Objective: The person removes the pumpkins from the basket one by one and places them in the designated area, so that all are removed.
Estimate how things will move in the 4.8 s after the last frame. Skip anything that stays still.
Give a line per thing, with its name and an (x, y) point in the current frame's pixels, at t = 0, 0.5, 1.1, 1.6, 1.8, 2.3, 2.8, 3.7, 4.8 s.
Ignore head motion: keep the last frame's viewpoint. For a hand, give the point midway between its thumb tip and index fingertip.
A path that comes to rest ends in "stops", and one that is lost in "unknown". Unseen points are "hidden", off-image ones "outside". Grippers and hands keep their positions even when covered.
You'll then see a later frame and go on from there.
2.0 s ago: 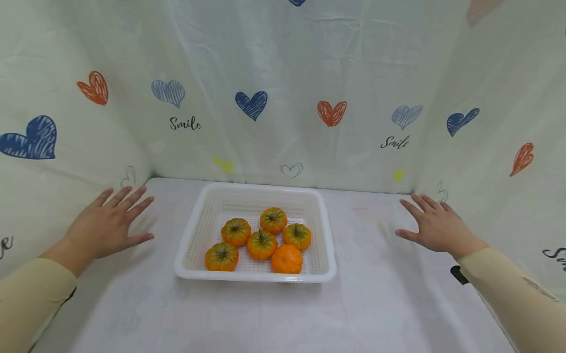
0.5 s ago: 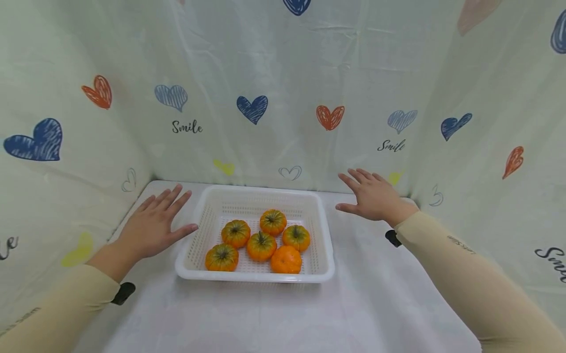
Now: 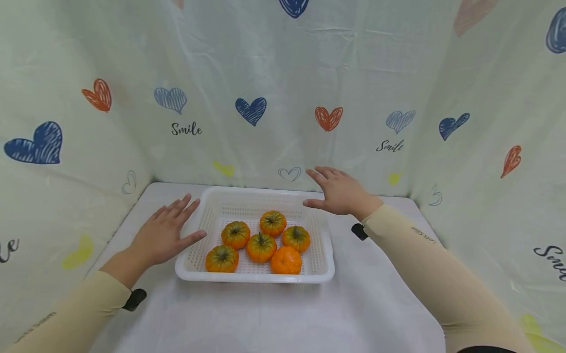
right hand: (304, 188) (279, 190) (266, 199) (263, 208) (263, 212) (263, 220) (263, 227) stops

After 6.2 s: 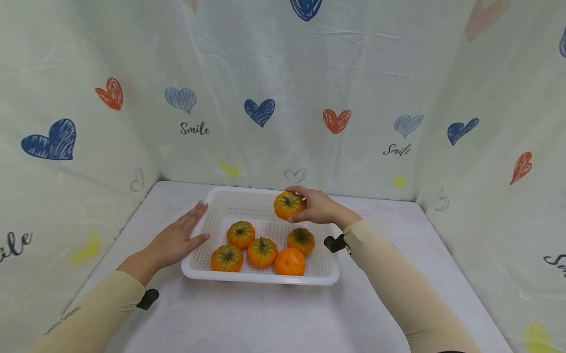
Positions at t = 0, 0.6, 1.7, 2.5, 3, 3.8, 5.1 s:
small orange pumpkin: (289, 205) (330, 194) (346, 216) stops
right hand: (284, 206) (326, 194) (345, 215) (344, 218) (345, 218) (358, 219) (278, 215)

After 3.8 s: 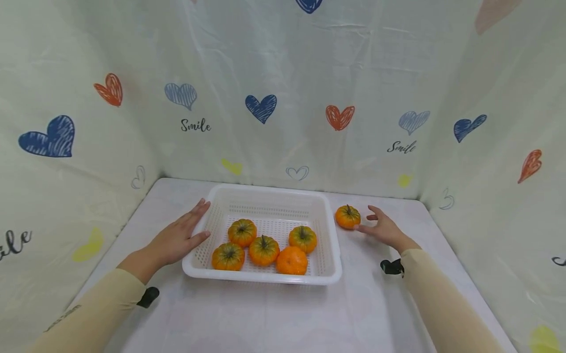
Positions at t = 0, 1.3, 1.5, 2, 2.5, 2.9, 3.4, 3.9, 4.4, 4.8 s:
small orange pumpkin: (302, 239) (302, 239) (302, 239) (290, 237) (275, 233) stops
right hand: (361, 217) (279, 213) (280, 220) (274, 219) (265, 218) (266, 222) (267, 228) (266, 231) stops

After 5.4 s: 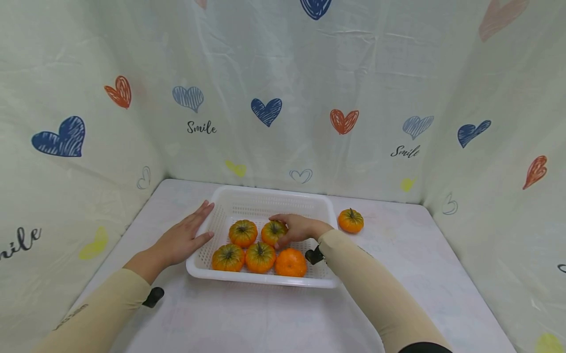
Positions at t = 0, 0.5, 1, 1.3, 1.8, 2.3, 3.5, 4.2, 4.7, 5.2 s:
small orange pumpkin: (274, 233) (275, 233) (274, 233) (276, 231) (282, 216) (324, 194) (380, 213) (378, 224) stops
right hand: (268, 236) (269, 235) (268, 235) (268, 234) (276, 216) (318, 194) (377, 211) (377, 222) stops

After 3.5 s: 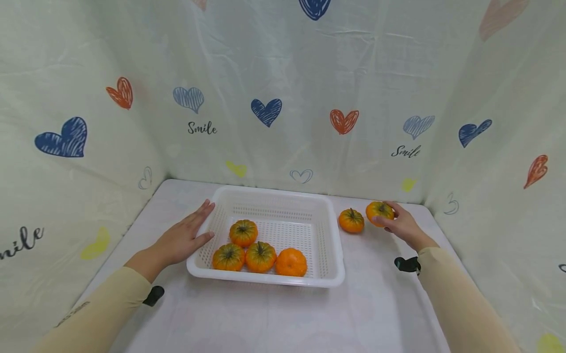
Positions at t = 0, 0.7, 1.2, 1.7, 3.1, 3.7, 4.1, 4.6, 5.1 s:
right hand: (378, 211) (378, 222) (376, 224) (376, 223) (380, 225) (392, 210) (372, 185) (310, 190) (280, 221)

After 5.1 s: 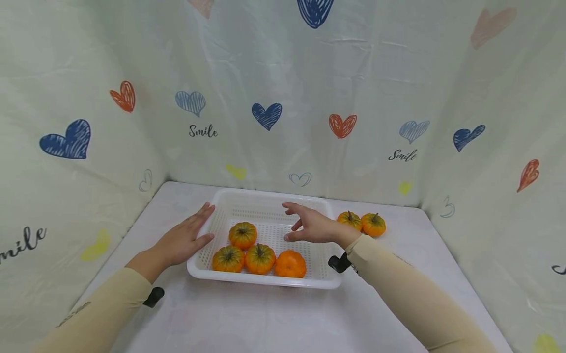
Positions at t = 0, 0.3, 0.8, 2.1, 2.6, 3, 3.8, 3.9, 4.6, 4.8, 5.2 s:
small orange pumpkin: (290, 265) (290, 265) (290, 265) (292, 258) (290, 253) (288, 249) (281, 244) stops
right hand: (280, 223) (276, 234) (276, 247) (283, 247) (285, 244) (284, 245) (278, 234) (277, 234) (277, 236) (275, 232) (276, 227)

